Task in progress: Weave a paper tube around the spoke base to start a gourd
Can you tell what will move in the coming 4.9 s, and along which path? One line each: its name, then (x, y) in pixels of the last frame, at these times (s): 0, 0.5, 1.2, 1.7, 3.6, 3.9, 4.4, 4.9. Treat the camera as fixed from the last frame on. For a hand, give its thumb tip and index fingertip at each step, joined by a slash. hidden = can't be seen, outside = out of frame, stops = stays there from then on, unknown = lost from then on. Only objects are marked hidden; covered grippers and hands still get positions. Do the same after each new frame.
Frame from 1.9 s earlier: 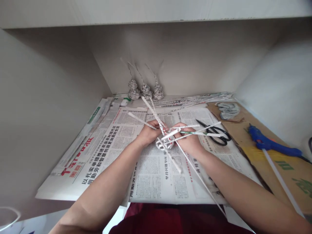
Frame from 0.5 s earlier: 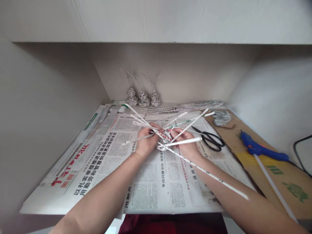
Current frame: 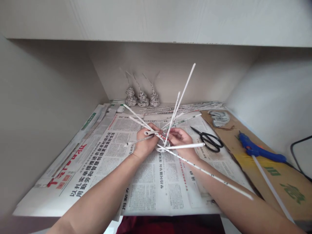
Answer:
left hand: (162, 132)/(159, 133) (163, 134)/(162, 135) (163, 133)/(162, 134) (160, 132)/(161, 128) (164, 133)/(164, 132) (166, 137)/(166, 135) (165, 140)/(166, 137) (167, 143)/(168, 142)
right hand: (168, 134)/(168, 131) (170, 132)/(171, 135) (174, 129)/(177, 132) (165, 138)/(164, 136) (171, 137)/(170, 135) (167, 139)/(167, 140) (170, 140)/(167, 138) (167, 140)/(165, 135)

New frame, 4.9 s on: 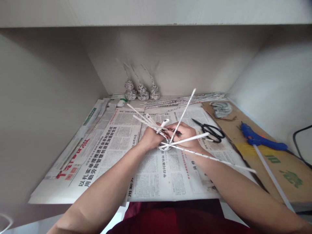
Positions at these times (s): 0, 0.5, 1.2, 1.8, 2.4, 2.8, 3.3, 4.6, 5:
left hand: (169, 135)/(170, 133) (165, 129)/(166, 126) (162, 132)/(164, 123) (167, 134)/(166, 132) (166, 129)/(164, 128) (165, 128)/(166, 124) (163, 129)/(165, 127) (167, 129)/(166, 128) (167, 126)/(167, 125)
right hand: (169, 131)/(167, 127) (171, 133)/(170, 134) (173, 132)/(172, 133) (172, 133)/(171, 135) (167, 139)/(166, 133) (173, 122)/(174, 127) (175, 123)/(178, 123) (173, 125)/(174, 123) (181, 117)/(183, 117)

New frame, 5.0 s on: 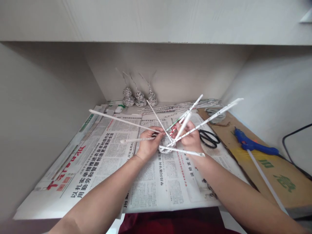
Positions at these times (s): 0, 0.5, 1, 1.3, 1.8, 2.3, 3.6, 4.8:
right hand: (177, 124)/(179, 123) (178, 122)/(177, 123) (169, 129)/(171, 132) (170, 133)/(172, 133) (167, 133)/(169, 131) (168, 135)/(170, 133) (167, 134)/(168, 134) (166, 136)/(167, 135)

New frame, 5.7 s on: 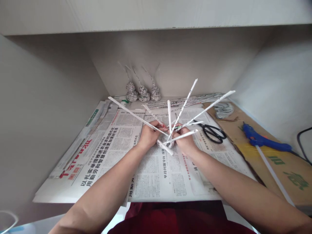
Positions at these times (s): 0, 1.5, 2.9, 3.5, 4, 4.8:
left hand: (167, 129)/(165, 128) (162, 124)/(162, 124) (164, 130)/(168, 129) (167, 132)/(169, 131) (167, 131)/(168, 132) (164, 135)/(165, 127)
right hand: (170, 132)/(171, 129) (171, 127)/(172, 126) (169, 131)/(170, 129) (169, 133)/(169, 129) (173, 134)/(171, 131) (175, 135)/(172, 134)

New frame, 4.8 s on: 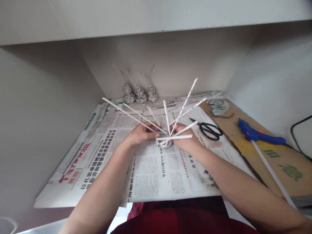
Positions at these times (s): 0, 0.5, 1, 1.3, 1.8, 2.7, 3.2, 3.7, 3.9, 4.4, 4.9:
left hand: (161, 134)/(162, 126) (162, 133)/(163, 132) (163, 136)/(165, 132) (160, 137)/(163, 134) (161, 135)/(164, 133) (163, 138)/(164, 134) (163, 138)/(166, 135) (163, 137)/(168, 136) (163, 137)/(168, 137) unknown
right hand: (172, 134)/(169, 133) (168, 135)/(165, 136) (170, 136)/(166, 137) (169, 136)/(167, 139) (169, 137)/(168, 141) (174, 135)/(174, 135) (175, 139)/(176, 141) unknown

